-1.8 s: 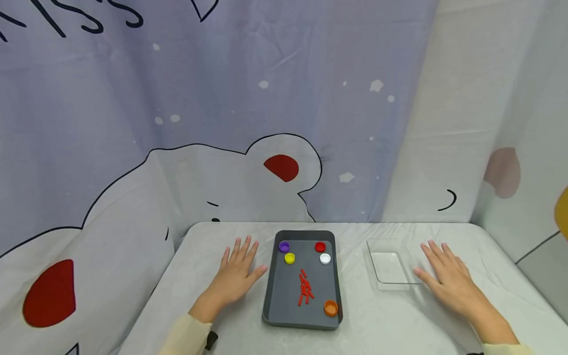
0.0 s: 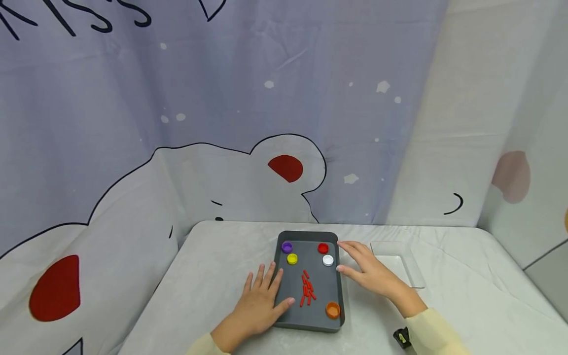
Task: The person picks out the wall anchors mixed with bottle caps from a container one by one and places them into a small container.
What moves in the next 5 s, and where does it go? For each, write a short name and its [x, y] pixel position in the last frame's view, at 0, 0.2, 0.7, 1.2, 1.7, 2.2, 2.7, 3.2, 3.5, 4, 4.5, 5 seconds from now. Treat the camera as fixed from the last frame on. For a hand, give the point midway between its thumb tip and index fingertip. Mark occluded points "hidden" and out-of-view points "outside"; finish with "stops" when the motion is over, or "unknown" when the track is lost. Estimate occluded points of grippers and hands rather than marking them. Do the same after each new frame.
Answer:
red wall anchor: [305, 274] [305, 274] [305, 274] [305, 274] [305, 274] [305, 274] [305, 274] [305, 274] [306, 272] [308, 271] [310, 267] [312, 261]
right hand: [334, 253] [328, 253] [314, 256] [303, 264] [302, 270] [301, 271] [301, 271] [302, 271] [303, 271] [304, 271] [307, 269] [309, 262]

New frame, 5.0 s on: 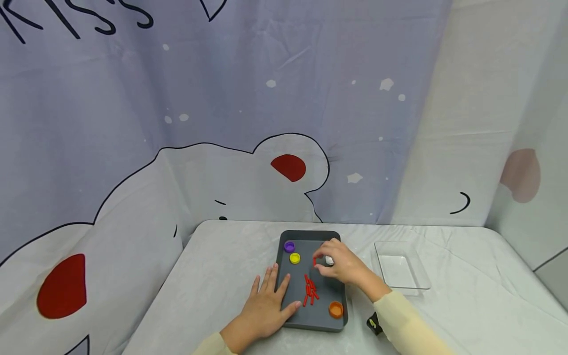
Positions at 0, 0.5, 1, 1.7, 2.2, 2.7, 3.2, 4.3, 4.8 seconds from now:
red wall anchor: [315, 261] [331, 256] [358, 252] [385, 250] [389, 250] [384, 262] stops
right hand: [311, 262] [328, 255] [354, 252] [381, 250] [385, 249] [380, 248] [353, 252] [316, 270] [308, 278]

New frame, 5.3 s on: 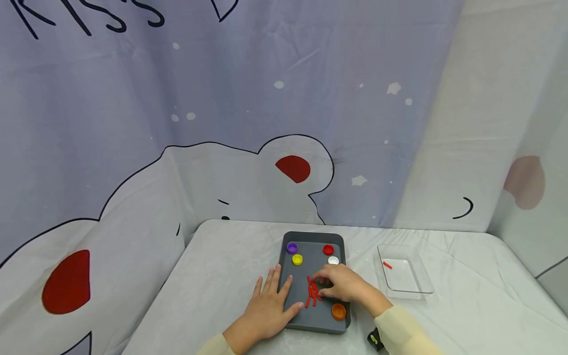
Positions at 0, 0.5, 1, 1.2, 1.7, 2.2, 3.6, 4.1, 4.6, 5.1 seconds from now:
red wall anchor: [316, 286] [316, 286] [316, 286] [316, 286] [319, 279] [355, 259] [394, 261] [394, 265] [393, 269] [392, 272]
right hand: [312, 285] [312, 285] [311, 285] [311, 285] [316, 278] [351, 259] [391, 257] [367, 259] [340, 263] [325, 269]

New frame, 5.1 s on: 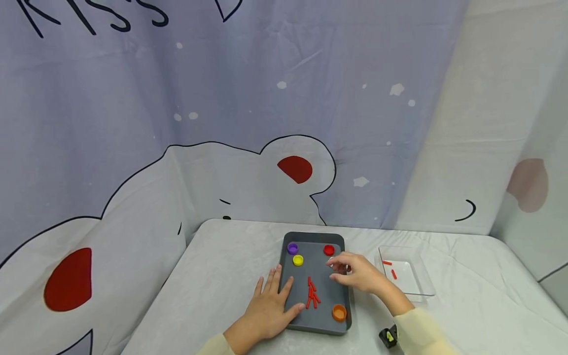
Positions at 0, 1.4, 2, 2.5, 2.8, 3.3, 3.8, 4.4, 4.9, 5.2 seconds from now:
red wall anchor: [313, 287] [313, 287] [314, 287] [314, 286] [315, 286] [315, 281] [337, 269] [371, 263] [393, 259] [400, 260]
right hand: [326, 270] [312, 285] [310, 286] [311, 286] [313, 286] [314, 280] [334, 268] [366, 262] [389, 259] [395, 260]

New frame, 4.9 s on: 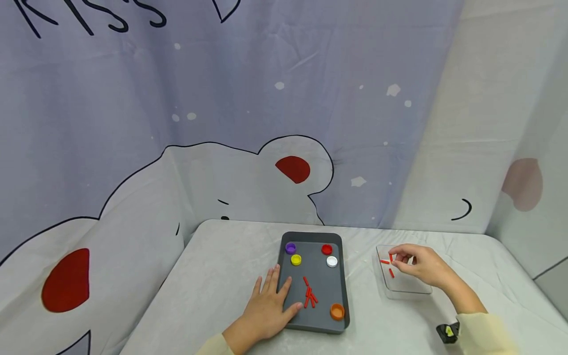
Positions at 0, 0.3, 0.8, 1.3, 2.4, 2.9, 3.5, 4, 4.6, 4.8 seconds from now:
red wall anchor: [390, 258] [397, 259] [394, 269] stops
right hand: [387, 258] [392, 259] [384, 257] [347, 262] [307, 272] [301, 276] stops

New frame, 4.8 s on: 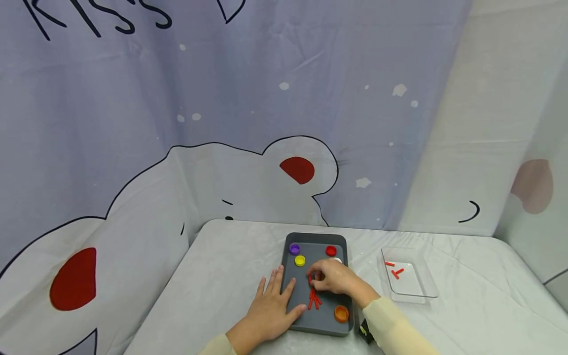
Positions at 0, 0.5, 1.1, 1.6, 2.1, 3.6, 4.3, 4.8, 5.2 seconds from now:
red wall anchor: [310, 279] [322, 268] [361, 260] [393, 261] [402, 267] hidden hidden hidden hidden
right hand: [307, 277] [321, 266] [359, 260] [390, 261] [397, 266] [330, 276] [315, 295] stops

